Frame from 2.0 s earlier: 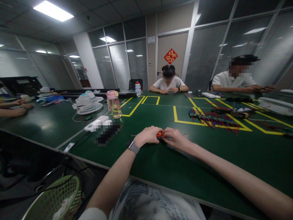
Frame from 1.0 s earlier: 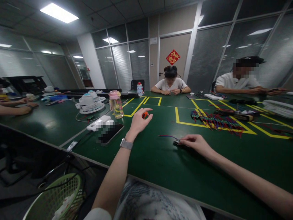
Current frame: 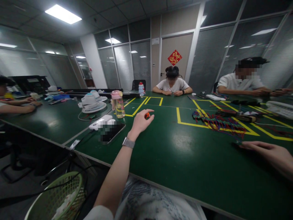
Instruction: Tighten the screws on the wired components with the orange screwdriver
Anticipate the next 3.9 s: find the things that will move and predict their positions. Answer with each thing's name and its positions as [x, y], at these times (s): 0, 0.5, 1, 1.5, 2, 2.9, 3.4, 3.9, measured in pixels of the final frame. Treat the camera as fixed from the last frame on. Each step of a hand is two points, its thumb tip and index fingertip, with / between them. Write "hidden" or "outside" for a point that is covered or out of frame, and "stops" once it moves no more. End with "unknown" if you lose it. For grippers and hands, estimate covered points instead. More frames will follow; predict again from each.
small wired component: [238, 144] [240, 144] [240, 143] [240, 144] [237, 146] [237, 146] [238, 147] [268, 127]
right hand: [245, 145]/[244, 145] [246, 146]/[246, 145] [244, 146]/[245, 145] [246, 145]/[246, 145] [242, 148]/[243, 149] [240, 148]/[243, 150] [244, 154]/[242, 155] [271, 129]/[265, 131]

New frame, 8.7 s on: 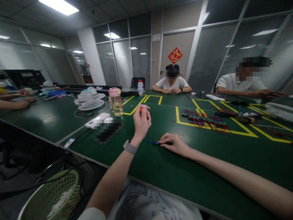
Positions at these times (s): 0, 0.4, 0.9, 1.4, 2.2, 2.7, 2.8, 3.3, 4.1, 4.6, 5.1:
orange and black screwdriver: [142, 111] [147, 115] [152, 117] [153, 118] [161, 124] [165, 122] [164, 123] [165, 123] [161, 121] stops
left hand: [147, 106]/[149, 109] [152, 111]/[154, 115] [156, 114]/[158, 119] [158, 114]/[159, 119] [162, 114]/[167, 117] [167, 115]/[173, 115] [167, 115]/[173, 114] [169, 118]/[172, 114] [161, 113]/[167, 110] [161, 113]/[166, 109] [160, 113]/[166, 108]

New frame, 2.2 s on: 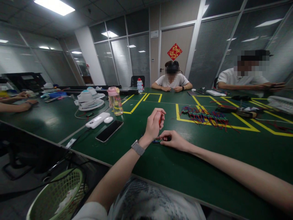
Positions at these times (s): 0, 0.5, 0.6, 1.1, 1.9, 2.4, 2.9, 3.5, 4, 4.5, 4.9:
left hand: [161, 112]/[165, 114] [165, 112]/[171, 112] [166, 113]/[171, 111] [167, 115]/[171, 111] [160, 111]/[166, 107] [159, 111]/[165, 107] [158, 111]/[164, 105] [158, 110]/[163, 105] [156, 110]/[160, 104] [159, 111]/[163, 105] [157, 110]/[162, 106]

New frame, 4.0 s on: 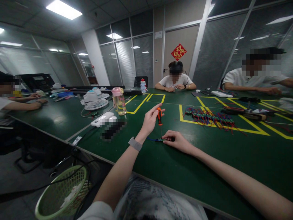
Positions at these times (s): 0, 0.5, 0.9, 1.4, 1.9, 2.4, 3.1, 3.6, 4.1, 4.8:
left hand: [159, 110]/[163, 104] [161, 111]/[166, 106] [160, 110]/[165, 107] [161, 111]/[165, 106] [162, 111]/[166, 105] [162, 112]/[166, 107] [163, 113]/[165, 110] [164, 114]/[167, 110] [165, 116]/[167, 110] [163, 114]/[166, 107]

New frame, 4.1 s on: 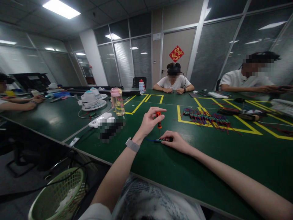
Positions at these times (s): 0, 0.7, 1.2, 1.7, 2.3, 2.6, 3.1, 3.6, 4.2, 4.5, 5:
left hand: [164, 116]/[166, 111] [162, 114]/[165, 108] [162, 113]/[165, 108] [161, 113]/[166, 107] [162, 114]/[164, 109] [159, 112]/[165, 107] [159, 111]/[164, 107] [159, 112]/[164, 107] [162, 113]/[163, 109] [158, 111]/[163, 106] [159, 111]/[163, 107]

